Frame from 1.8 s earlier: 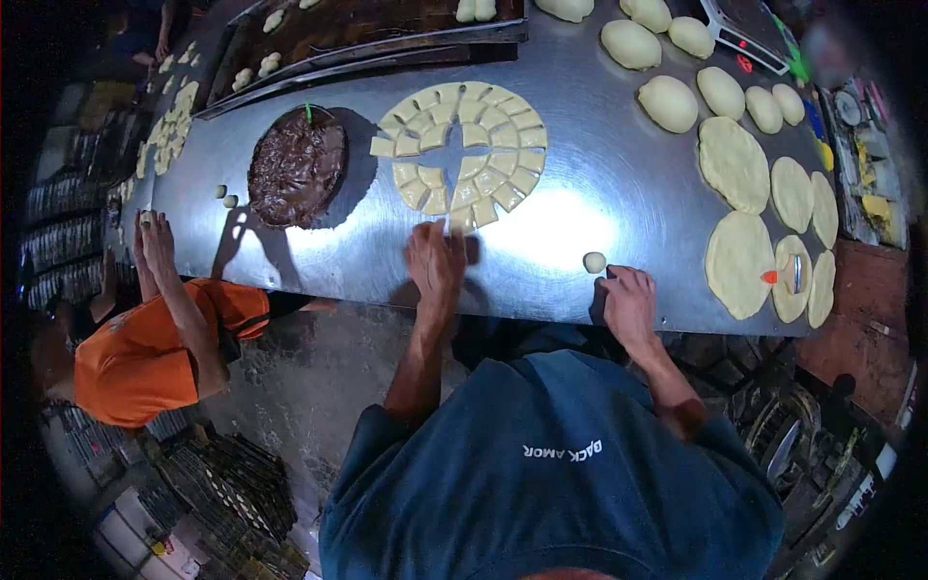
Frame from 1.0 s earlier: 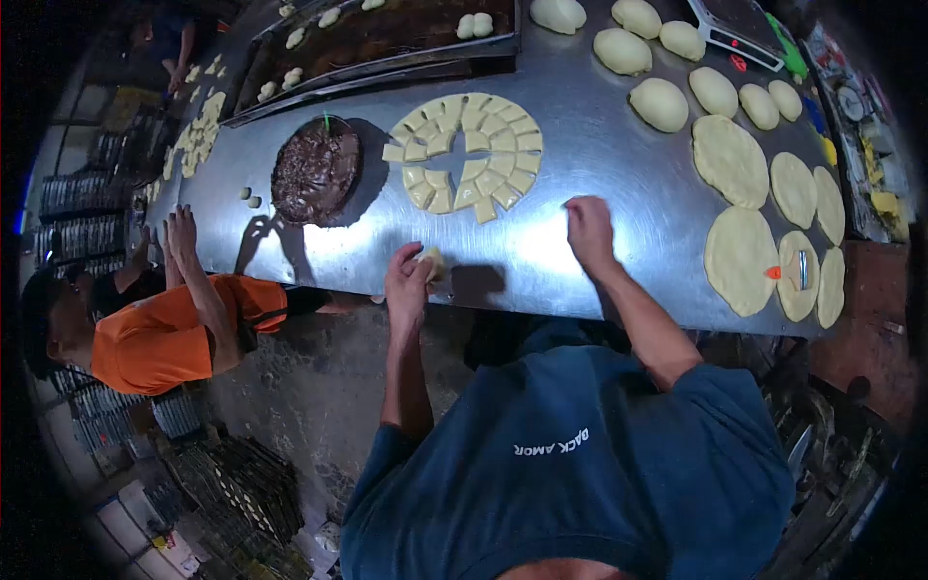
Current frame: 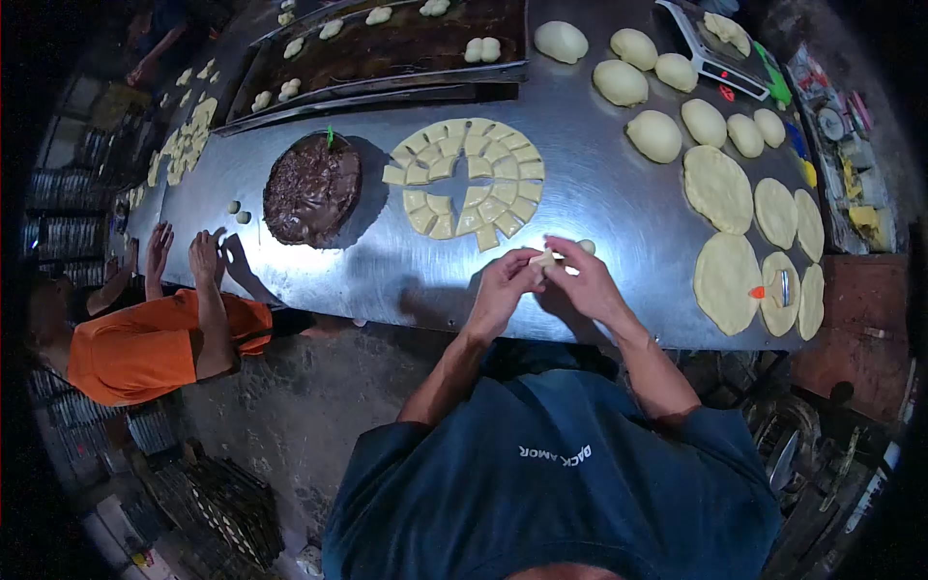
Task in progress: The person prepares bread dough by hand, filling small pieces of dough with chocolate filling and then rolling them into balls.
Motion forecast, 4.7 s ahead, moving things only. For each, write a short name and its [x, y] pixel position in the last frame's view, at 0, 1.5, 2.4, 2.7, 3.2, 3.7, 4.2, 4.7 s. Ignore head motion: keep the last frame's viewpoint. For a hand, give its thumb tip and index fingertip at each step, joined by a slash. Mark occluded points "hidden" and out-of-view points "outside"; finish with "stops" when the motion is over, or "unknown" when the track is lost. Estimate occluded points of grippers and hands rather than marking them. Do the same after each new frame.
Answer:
small dough piece: [544, 261] [321, 239] [436, 269] [428, 272] [402, 255] [480, 258] [458, 267] [612, 283]
left hand: [536, 267]/[540, 257] [329, 320]/[326, 310] [407, 284]/[412, 276] [417, 284]/[418, 274] [392, 260]/[397, 242] [472, 262]/[482, 243] [449, 264]/[457, 249] [494, 253]/[496, 248]
right hand: [551, 263]/[550, 242] [315, 235]/[304, 233] [456, 256]/[444, 244] [442, 273]/[430, 254] [409, 257]/[403, 245] [493, 260]/[492, 253] [467, 265]/[463, 255] [616, 300]/[619, 293]

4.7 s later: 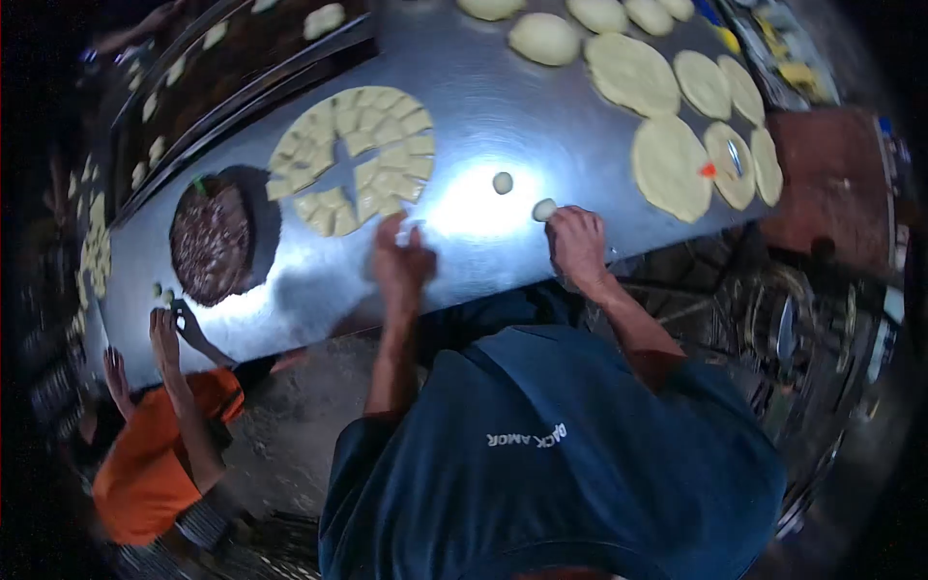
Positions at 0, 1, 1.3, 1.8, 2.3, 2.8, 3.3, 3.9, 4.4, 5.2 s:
small dough piece: [544, 210] hidden hidden hidden [501, 183] stops
small dough piece: [390, 209] [411, 264] [384, 260] [399, 254] [422, 237] [217, 262] [219, 285] [278, 285] [360, 283] [342, 237]
left hand: [404, 227]/[405, 221] [415, 258]/[408, 247] [379, 259]/[368, 245] [396, 250]/[392, 238] [396, 243]/[405, 228] [290, 317]/[276, 303] [275, 340]/[269, 329] [276, 304]/[278, 297] [350, 286]/[350, 276] [344, 250]/[337, 222]
right hand: [554, 227]/[554, 219] [543, 208]/[543, 202] [537, 182]/[538, 175] [485, 165]/[486, 138] [427, 230]/[416, 216] [229, 257]/[201, 246] [230, 275]/[215, 282] [283, 272]/[263, 272] [372, 275]/[361, 268] [357, 240]/[344, 222]

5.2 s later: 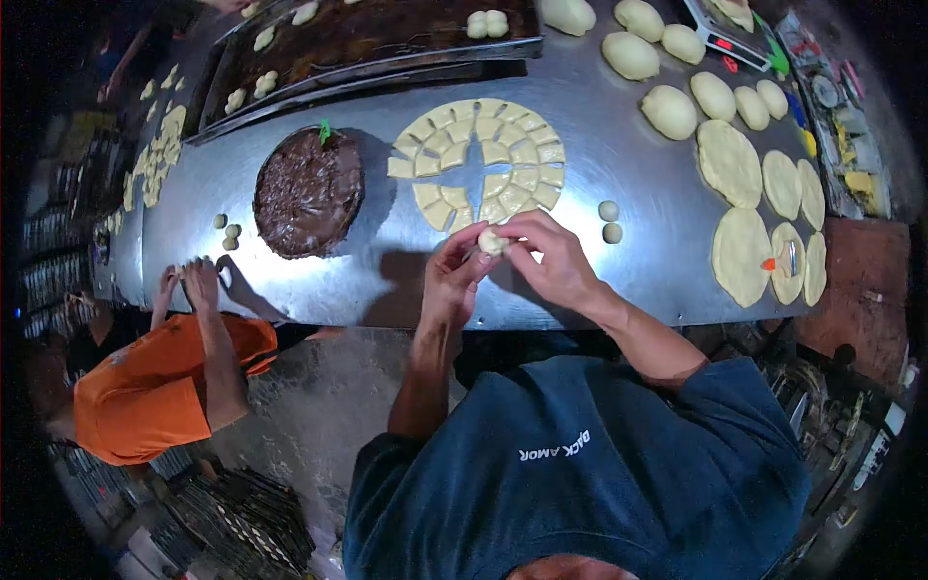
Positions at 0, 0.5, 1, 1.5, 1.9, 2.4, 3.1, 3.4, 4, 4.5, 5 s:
small dough piece: [493, 241] [582, 262] [645, 273] [655, 283] hidden hidden [626, 235] stops
small dough piece: [533, 213] [533, 213] [533, 213] [533, 213] [529, 216] [610, 296] [536, 274] [600, 265] [444, 243] [323, 224] [345, 257]
left hand: [486, 253]/[481, 224] [595, 272]/[592, 250] [591, 291]/[587, 279] [655, 284]/[654, 275] [529, 225]/[515, 227] [613, 298]/[608, 275] [543, 274]/[538, 260] [600, 270]/[592, 254] [463, 283]/[444, 258] [355, 343]/[349, 331] [350, 285]/[351, 270]
right hand: [509, 248]/[500, 228] [611, 279]/[615, 272] [664, 299]/[661, 288] [673, 276]/[666, 272] [656, 256]/[662, 251] [646, 276]/[645, 274] [629, 243]/[635, 219] [604, 274]/[597, 254] [438, 243]/[438, 212] [324, 225]/[306, 223] [343, 257]/[323, 257]

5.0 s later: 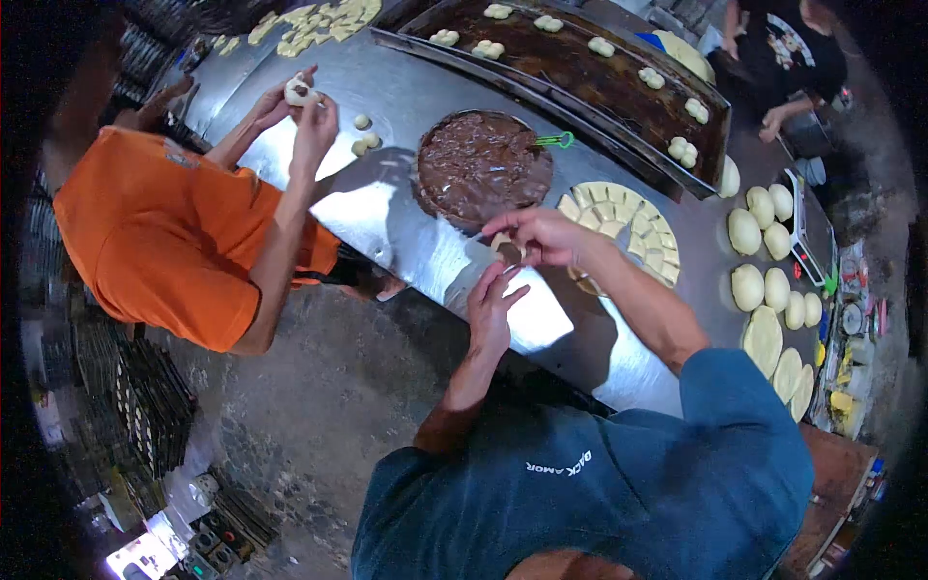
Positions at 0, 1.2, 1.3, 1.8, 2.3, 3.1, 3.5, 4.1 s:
small dough piece: [508, 248] [643, 339] [636, 333] [694, 378] hidden hidden hidden hidden
left hand: [503, 274]/[504, 261] [621, 337]/[624, 322] [617, 330]/[623, 319] [668, 388]/[668, 372] [658, 393]/[662, 379] [667, 376]/[672, 354] [661, 388]/[660, 375] [672, 327]/[671, 313]
right hand: [514, 248]/[488, 234] [647, 345]/[649, 336] [634, 341]/[636, 332] [687, 385]/[691, 386] [685, 406]/[686, 402] [694, 408]/[699, 405] [703, 400]/[705, 399] [695, 383]/[699, 378]

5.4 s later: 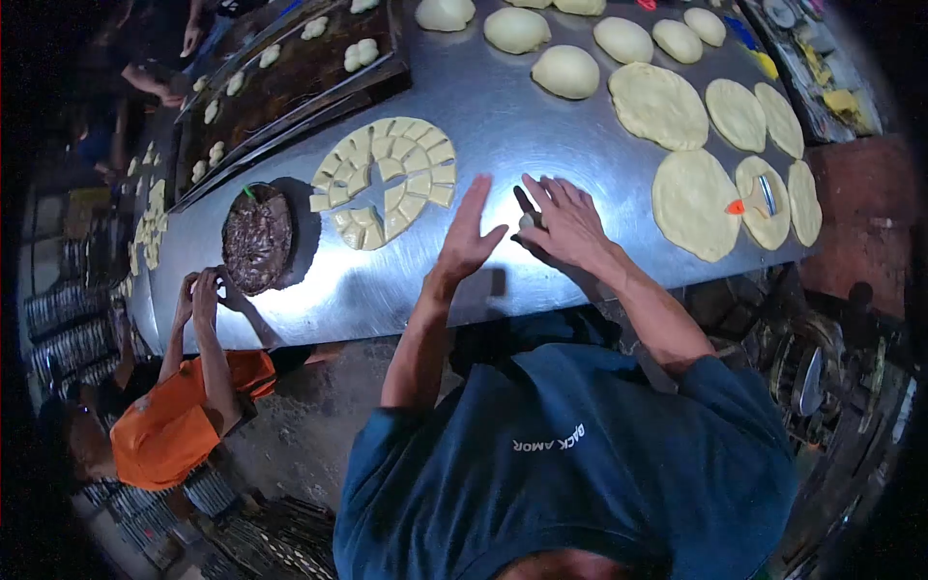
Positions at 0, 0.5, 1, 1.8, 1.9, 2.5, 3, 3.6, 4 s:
small dough piece: [526, 222] hidden hidden hidden [302, 94] stops
small dough piece: hidden [393, 225] [393, 225] [391, 212] [391, 211] [389, 201] [386, 267] [379, 271] [384, 288]
flat dough square: hidden [409, 207] [409, 207] [410, 200] [410, 199] [411, 194] [400, 240] stops
left hand: [502, 229]/[484, 176] [444, 318]/[439, 303] [387, 324]/[386, 310] [314, 338]/[315, 332] [315, 329]/[317, 321] [404, 207]/[400, 198] [377, 266]/[376, 253] [378, 262]/[354, 254] [389, 269]/[354, 273]
right hand: [526, 231]/[528, 178] [517, 253]/[513, 237] [519, 219]/[511, 212] [271, 102]/[280, 77] [285, 101]/[290, 76] [494, 266]/[492, 252] [410, 208]/[412, 200] [482, 1]/[486, 4] outside

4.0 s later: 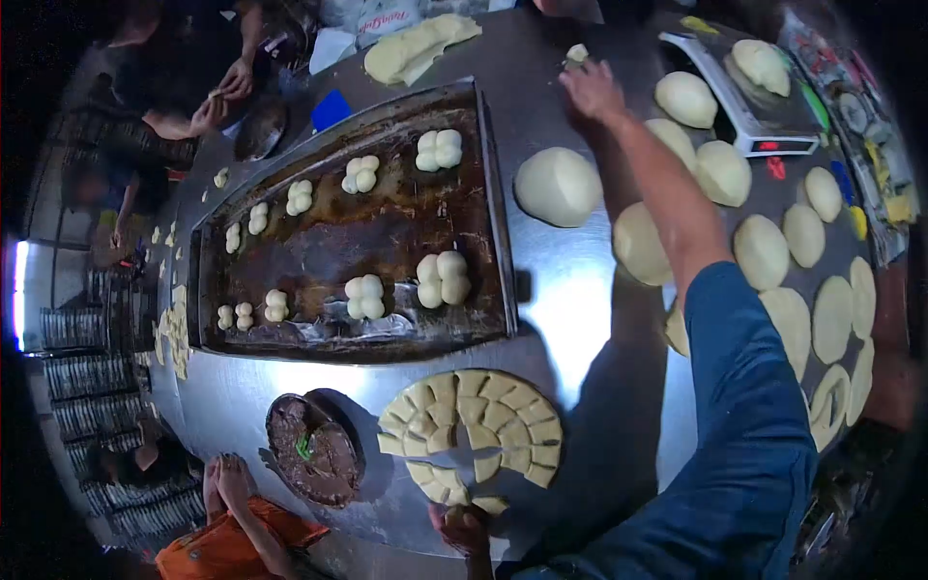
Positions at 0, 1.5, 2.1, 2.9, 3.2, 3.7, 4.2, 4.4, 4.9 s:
small dough piece: [461, 515] [460, 533] [467, 542] [528, 559] [539, 563] [503, 565] [340, 497] [341, 494] [341, 487]
irregular dough scrap: [577, 57] [395, 504] [400, 506] [408, 509] stops
left hand: [471, 512]/[432, 508] [394, 516]/[385, 507] [451, 561]/[453, 553] [514, 579]/[519, 561] outside/[527, 572] outside/[490, 576] [405, 576]/[390, 563] [393, 567]/[385, 556] [361, 544]/[360, 531]
right hand: [562, 78]/[566, 66] [442, 540]/[447, 533] [464, 566]/[464, 555] outside/[531, 577] outside/[542, 576] outside/[490, 577] [345, 519]/[317, 509] [323, 508]/[305, 504] [331, 505]/[319, 494]

